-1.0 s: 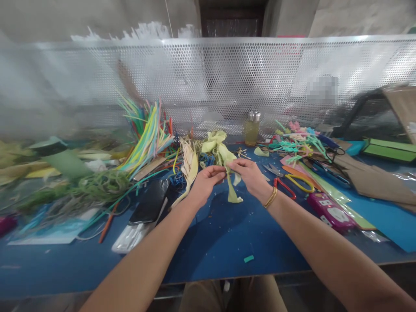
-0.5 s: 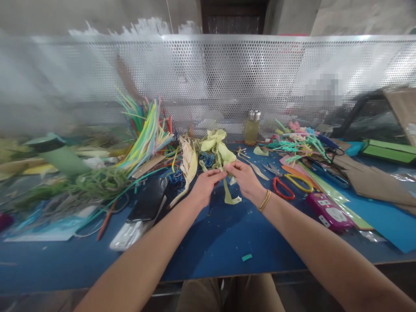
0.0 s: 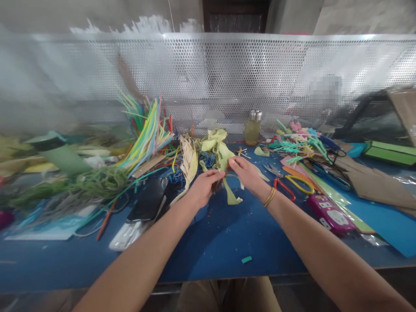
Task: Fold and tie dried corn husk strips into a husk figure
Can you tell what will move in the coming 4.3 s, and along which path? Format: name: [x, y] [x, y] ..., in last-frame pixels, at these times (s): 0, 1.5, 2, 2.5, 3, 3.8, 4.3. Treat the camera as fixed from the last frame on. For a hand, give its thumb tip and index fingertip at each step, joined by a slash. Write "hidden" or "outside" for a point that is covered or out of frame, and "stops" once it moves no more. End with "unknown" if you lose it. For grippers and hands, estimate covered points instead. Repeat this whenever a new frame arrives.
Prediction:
pale green corn husk strip: [227, 182] [229, 185] [217, 169] [218, 171] [221, 167] [221, 174] [223, 175]
left hand: [226, 174]/[221, 177] [230, 178]/[224, 181] [217, 167]/[210, 169] [218, 166]/[216, 169] [223, 171]/[221, 166] [223, 170]/[220, 168] [223, 170]/[217, 169]
right hand: [228, 164]/[228, 170] [228, 165]/[233, 173] [223, 177]/[222, 172] [223, 172]/[219, 174] [225, 169]/[224, 172] stops

